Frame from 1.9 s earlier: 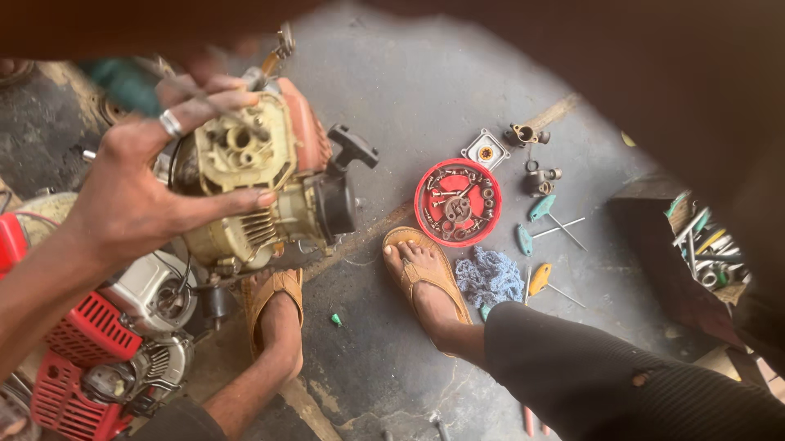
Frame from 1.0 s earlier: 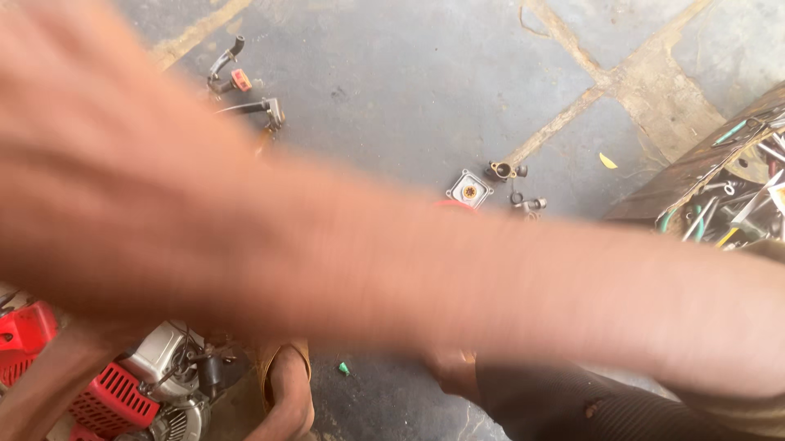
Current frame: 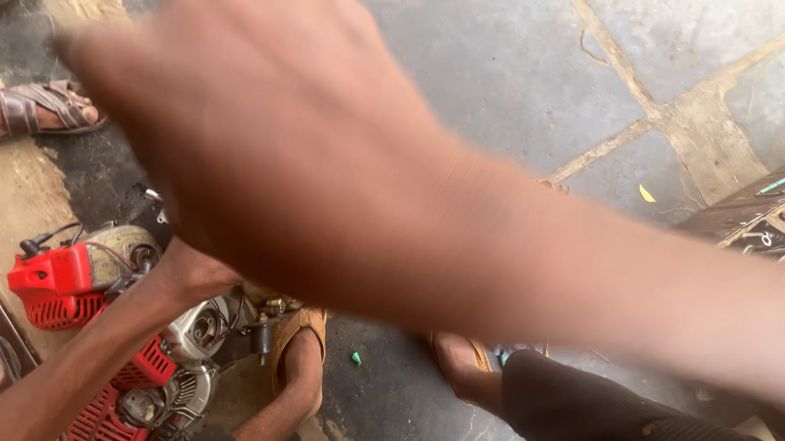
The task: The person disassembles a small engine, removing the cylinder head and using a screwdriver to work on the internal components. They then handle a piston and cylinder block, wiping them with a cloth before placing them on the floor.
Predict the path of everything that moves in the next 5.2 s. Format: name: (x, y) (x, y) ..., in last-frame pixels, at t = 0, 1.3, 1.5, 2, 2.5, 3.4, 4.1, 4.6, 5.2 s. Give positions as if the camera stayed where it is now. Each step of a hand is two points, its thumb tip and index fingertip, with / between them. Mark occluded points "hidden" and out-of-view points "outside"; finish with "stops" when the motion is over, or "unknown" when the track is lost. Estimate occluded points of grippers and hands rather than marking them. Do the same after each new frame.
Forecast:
small beige metal engine: (264, 300) (299, 237) (301, 239) (301, 243) (302, 239) (299, 236) stops
long green T-handle screwdriver: hidden (203, 84) (197, 106) (164, 94) (188, 72) hidden (275, 160) (243, 110) (260, 112)
left hand: (304, 260)/(300, 197) (314, 257)/(305, 171) (313, 259)/(305, 179) (313, 260)/(302, 191) (315, 258)/(308, 192) (319, 256)/(308, 170) (321, 258)/(299, 163) stops
right hand: (147, 191)/(121, 117) (229, 150)/(245, 79) (189, 160)/(176, 101) (223, 209)/(230, 132) (147, 137)/(122, 84) unknown

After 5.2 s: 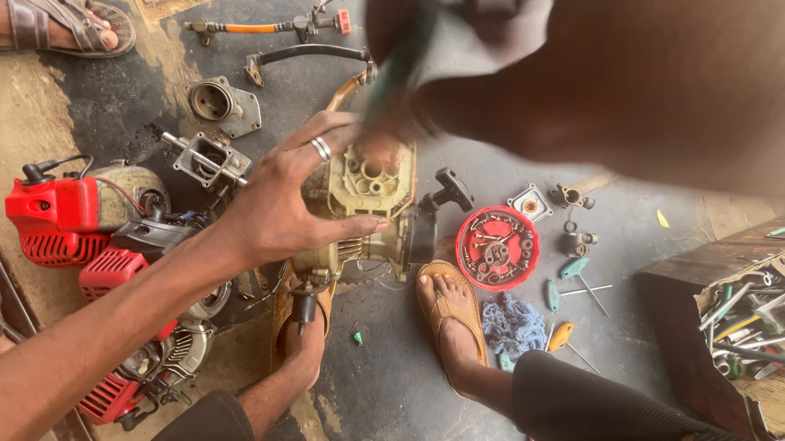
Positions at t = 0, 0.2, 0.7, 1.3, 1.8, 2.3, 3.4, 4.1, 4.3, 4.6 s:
small beige metal engine: (358, 208) (357, 209) (355, 210) (352, 213) stops
long green T-handle screwdriver: (399, 71) (394, 100) (365, 98) (377, 105) (387, 82) (415, 97) (404, 68) (407, 127) (400, 119) (420, 59)
right hand: (375, 86)/(406, 66) (370, 106)/(397, 75) (401, 123)/(426, 108) (371, 57)/(367, 67) (419, 136)/(461, 130) (414, 97)/(396, 84) (344, 121)/(345, 54) (379, 102)/(391, 102) (367, 100)/(351, 109) (420, 139)/(436, 103)

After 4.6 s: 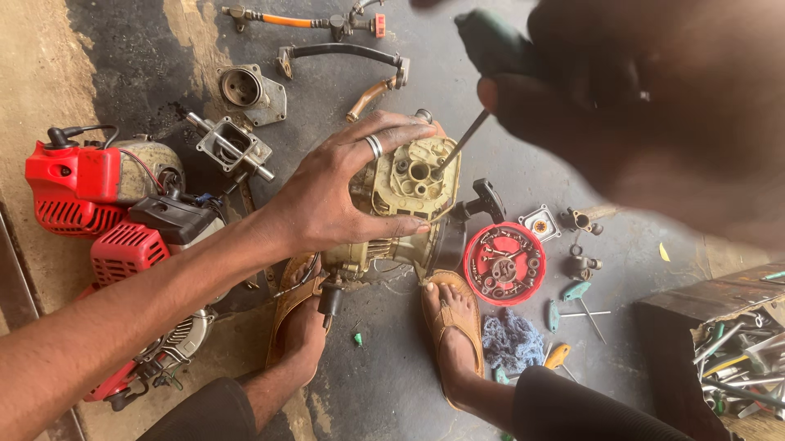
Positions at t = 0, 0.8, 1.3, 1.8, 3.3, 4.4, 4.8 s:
long green T-handle screwdriver: (515, 55) (522, 82) (496, 38) (444, 37) (469, 82) (459, 86) (448, 50)
right hand: (503, 138)/(519, 104) (450, 103)/(458, 34) (475, 87)/(505, 59) (450, 74)/(430, 43) (431, 142)/(412, 76) (414, 153)/(391, 60) (415, 129)/(409, 49)

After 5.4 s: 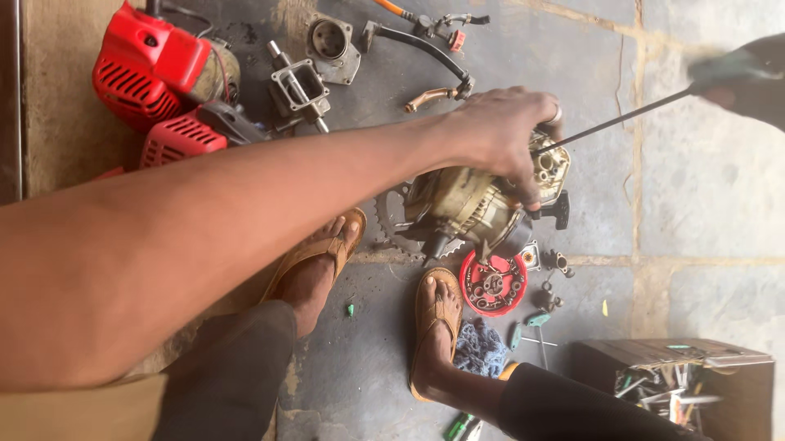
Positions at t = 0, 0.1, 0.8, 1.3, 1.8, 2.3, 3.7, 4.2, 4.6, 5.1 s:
long green T-handle screwdriver: (726, 70) (743, 88) (747, 117) (731, 97) (707, 99) (723, 103) (719, 104) (720, 93) (724, 119) (711, 82)
right hand: (650, 77)/(662, 46) (660, 65)/(672, 40) (733, 74)/(717, 45) (746, 62)/(741, 42) (712, 127)/(726, 66) (715, 93)/(742, 3) (718, 117)/(715, 99) (716, 111)/(730, 44) (722, 128)/(718, 54) (721, 97)/(716, 85)

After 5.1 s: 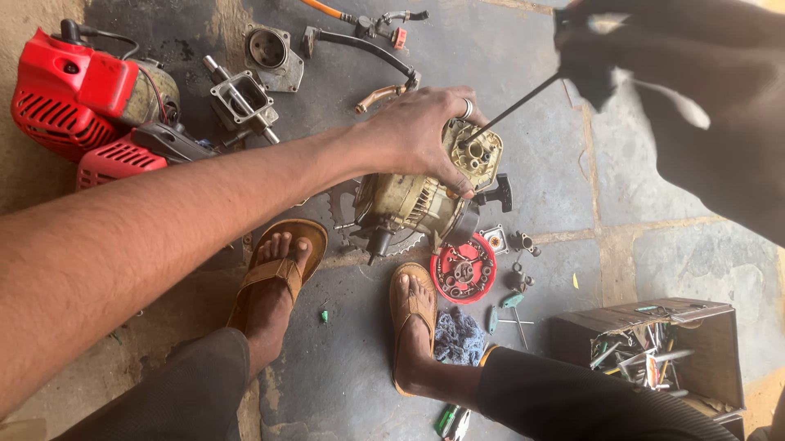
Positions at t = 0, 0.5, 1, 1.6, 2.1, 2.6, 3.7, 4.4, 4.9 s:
long green T-handle screwdriver: (585, 59) (584, 80) (586, 52) (590, 81) (597, 64) (599, 76) (595, 70) (590, 50) (593, 61)
right hand: (594, 72)/(591, 61) (595, 85)/(573, 25) (623, 59)/(610, 38) (581, 94)/(574, 45) (595, 90)/(591, 55) (599, 64)/(603, 98) (596, 85)/(607, 78) (574, 90)/(592, 81) (576, 93)/(592, 77)

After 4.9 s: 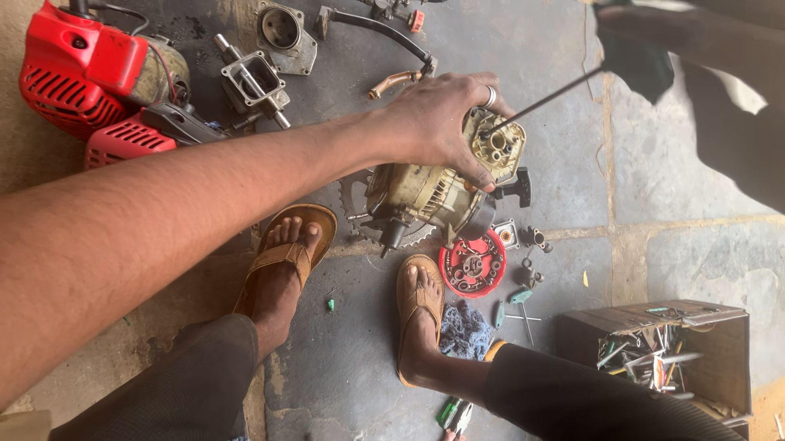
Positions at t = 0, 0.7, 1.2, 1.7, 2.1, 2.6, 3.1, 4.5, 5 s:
long green T-handle screwdriver: (634, 51) (632, 71) (634, 69) (633, 45) (625, 71) (619, 66) (609, 55) (611, 58) (569, 68)
right hand: (614, 85)/(631, 69) (617, 101)/(636, 74) (610, 107)/(628, 75) (610, 117)/(628, 79) (612, 118)/(630, 76) (612, 123)/(629, 72) (607, 124)/(622, 69) (572, 89)/(617, 34) (523, 108)/(545, 81)

